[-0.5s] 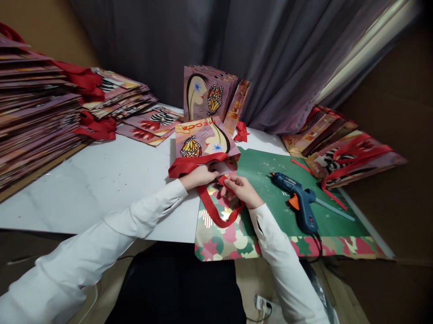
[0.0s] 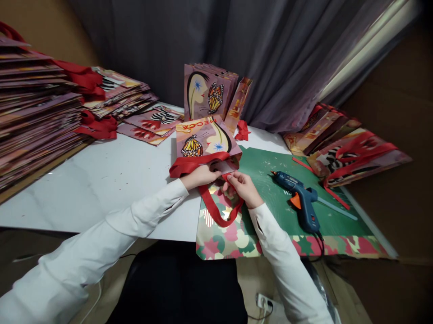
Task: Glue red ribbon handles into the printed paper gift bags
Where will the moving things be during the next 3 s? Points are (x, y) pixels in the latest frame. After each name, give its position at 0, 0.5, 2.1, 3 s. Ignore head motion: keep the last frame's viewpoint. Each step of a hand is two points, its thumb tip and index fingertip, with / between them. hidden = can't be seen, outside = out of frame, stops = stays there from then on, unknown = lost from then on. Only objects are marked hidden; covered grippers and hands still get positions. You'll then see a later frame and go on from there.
butterfly print paper gift bag: (206, 147) (207, 148) (210, 156) (215, 156)
right hand: (224, 174)/(226, 181) (223, 173)/(226, 179) (227, 164)/(223, 157) (242, 176)/(239, 154)

